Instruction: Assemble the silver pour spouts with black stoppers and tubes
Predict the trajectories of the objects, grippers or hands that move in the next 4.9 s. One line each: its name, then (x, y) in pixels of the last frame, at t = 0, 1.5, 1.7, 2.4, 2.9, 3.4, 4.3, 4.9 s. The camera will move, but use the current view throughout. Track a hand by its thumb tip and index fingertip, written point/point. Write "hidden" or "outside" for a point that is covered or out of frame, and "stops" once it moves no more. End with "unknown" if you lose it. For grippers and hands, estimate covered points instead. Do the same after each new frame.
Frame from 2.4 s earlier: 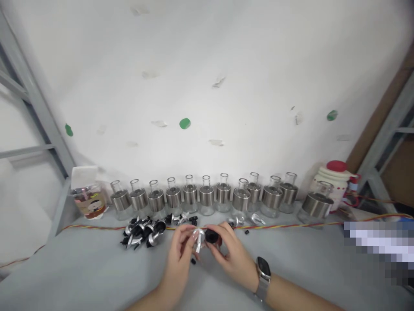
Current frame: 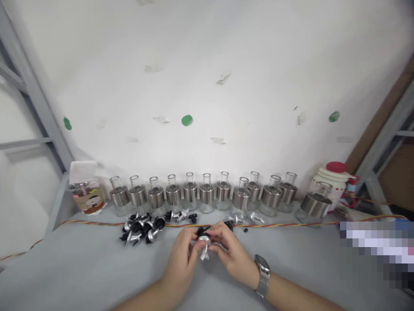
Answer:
silver pour spout: (204, 245) (208, 249) (209, 249) (208, 246) (207, 246) (210, 252) (207, 237) (212, 243)
black stopper: (203, 232) (206, 236) (206, 237) (206, 237) (207, 237) (209, 244) (209, 234) (216, 235)
left hand: (202, 239)/(204, 239) (207, 245)/(205, 230) (207, 246)/(206, 234) (209, 248)/(205, 231) (208, 248)/(207, 235) (211, 253)/(208, 248) (201, 247)/(207, 239) (208, 252)/(209, 246)
right hand: (212, 244)/(207, 236) (212, 259)/(202, 227) (212, 261)/(202, 232) (212, 260)/(202, 228) (212, 257)/(203, 234) (212, 262)/(207, 250) (210, 243)/(209, 233) (216, 224)/(218, 240)

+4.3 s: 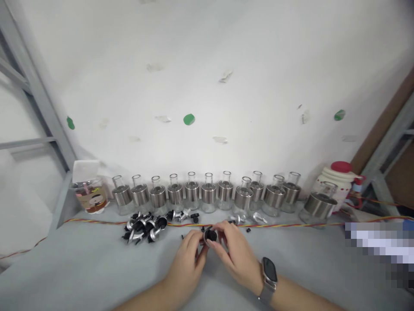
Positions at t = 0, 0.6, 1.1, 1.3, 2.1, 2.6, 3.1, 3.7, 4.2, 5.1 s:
silver pour spout: (210, 237) (214, 243) (213, 240) (213, 245) (210, 242) (201, 228) (216, 240) (213, 248) (217, 257) (216, 256)
black stopper: (212, 234) (219, 235) (217, 234) (216, 233) (211, 228) (208, 225) (213, 229) (209, 239) (213, 246) (210, 248)
left hand: (203, 247)/(210, 239) (210, 251)/(211, 246) (205, 247)/(207, 241) (207, 252)/(207, 252) (203, 246)/(205, 255) (197, 237)/(203, 235) (207, 251)/(213, 247) (208, 247)/(207, 235) (210, 255)/(211, 246) (211, 257)/(211, 245)
right hand: (212, 243)/(211, 233) (219, 224)/(220, 240) (215, 224)/(217, 239) (212, 229)/(214, 243) (212, 229)/(214, 244) (213, 240)/(209, 220) (217, 250)/(208, 222) (214, 254)/(204, 231) (217, 260)/(216, 260) (215, 257)/(214, 259)

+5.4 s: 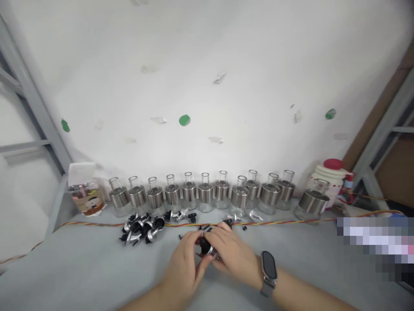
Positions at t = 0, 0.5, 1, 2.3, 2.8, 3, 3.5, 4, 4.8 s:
silver pour spout: (211, 250) (203, 236) (212, 262) (211, 267) (210, 266) (212, 267) (212, 269) (220, 282) (208, 266)
black stopper: (204, 245) (194, 237) (204, 267) (206, 272) (206, 271) (205, 274) (206, 275) (214, 289) (204, 274)
small black spout cap: (245, 228) (245, 228) hidden (219, 258) (218, 259) (220, 259) (226, 269) (232, 279) (217, 258)
black L-shaped tube: (207, 231) (207, 231) (207, 231) (207, 231) (207, 231) (207, 231) (207, 231) (207, 231) (220, 239)
left hand: (205, 255)/(204, 234) (205, 239)/(203, 228) (210, 246)/(217, 258) (208, 238)/(220, 267) (212, 240)/(218, 267) (212, 241)/(218, 268) (214, 243)/(217, 271) (221, 258)/(225, 275) (224, 266)/(216, 263)
right hand: (213, 254)/(204, 248) (240, 218)/(235, 215) (241, 229)/(242, 229) (219, 254)/(222, 260) (221, 271)/(210, 271) (222, 257)/(220, 264) (223, 263)/(218, 266) (221, 235)/(221, 236) (222, 229)/(225, 238)

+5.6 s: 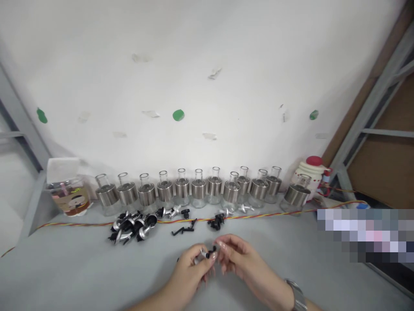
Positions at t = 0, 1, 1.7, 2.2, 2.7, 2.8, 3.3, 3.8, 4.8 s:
silver pour spout: (202, 255) (199, 255) (197, 262) (207, 278) (207, 256) (209, 260) (207, 265) (210, 264) (215, 262)
small black spout cap: (208, 255) (205, 250) (206, 265) (213, 285) (213, 248) hidden hidden hidden hidden
black L-shaped tube: (214, 249) (218, 238) (216, 248) (219, 261) (217, 255) (216, 257) (215, 259) (213, 260) (218, 258)
left hand: (217, 253)/(210, 264) (219, 254)/(211, 256) (217, 257)/(215, 268) (210, 269)/(215, 271) (217, 268)/(218, 254) (219, 273)/(222, 256) (214, 267)/(221, 266) (212, 265)/(220, 268) (212, 257)/(216, 273)
right hand: (221, 245)/(217, 248) (220, 242)/(222, 246) (223, 240)/(220, 247) (221, 251)/(232, 266) (226, 247)/(231, 261) (225, 250)/(229, 264) (222, 249)/(226, 264) (225, 258)/(224, 271) (224, 257)/(224, 270)

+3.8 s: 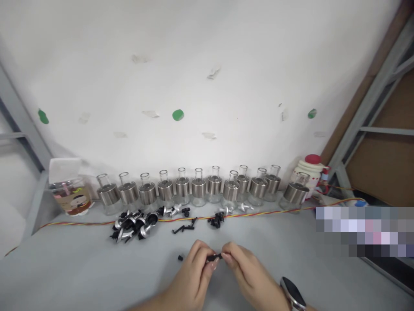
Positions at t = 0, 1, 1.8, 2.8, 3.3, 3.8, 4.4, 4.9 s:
silver pour spout: (210, 261) (215, 258) hidden hidden (201, 266) hidden hidden hidden
black L-shaped tube: (213, 257) (218, 254) (216, 259) (213, 257) (204, 263) hidden hidden hidden
right hand: (225, 254)/(224, 267) (224, 253)/(224, 266) (227, 260)/(225, 271) (229, 263)/(214, 261) (230, 243)/(223, 248) (220, 251)/(220, 267) (216, 260)/(219, 277) (216, 243)/(206, 241)

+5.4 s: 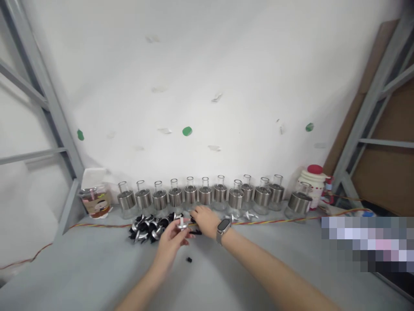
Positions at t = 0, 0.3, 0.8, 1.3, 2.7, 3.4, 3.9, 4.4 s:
silver pour spout: (182, 225) (190, 236) (198, 253) (208, 253) (209, 265) (215, 286) (213, 287) (214, 291)
black stopper: (193, 218) (207, 218) (210, 227) (214, 239) (210, 256) (213, 273) (212, 275) (214, 282)
left hand: (189, 227)/(188, 221) (200, 238)/(197, 229) (203, 241)/(206, 242) (217, 259)/(210, 245) (216, 270)/(212, 251) (220, 293)/(216, 272) (221, 298)/(211, 274) (221, 299)/(209, 283)
right hand: (197, 219)/(191, 217) (214, 218)/(206, 217) (209, 216)/(204, 218) (221, 238)/(216, 234) (222, 270)/(208, 246) (215, 288)/(217, 277) (213, 290)/(213, 274) (223, 284)/(217, 283)

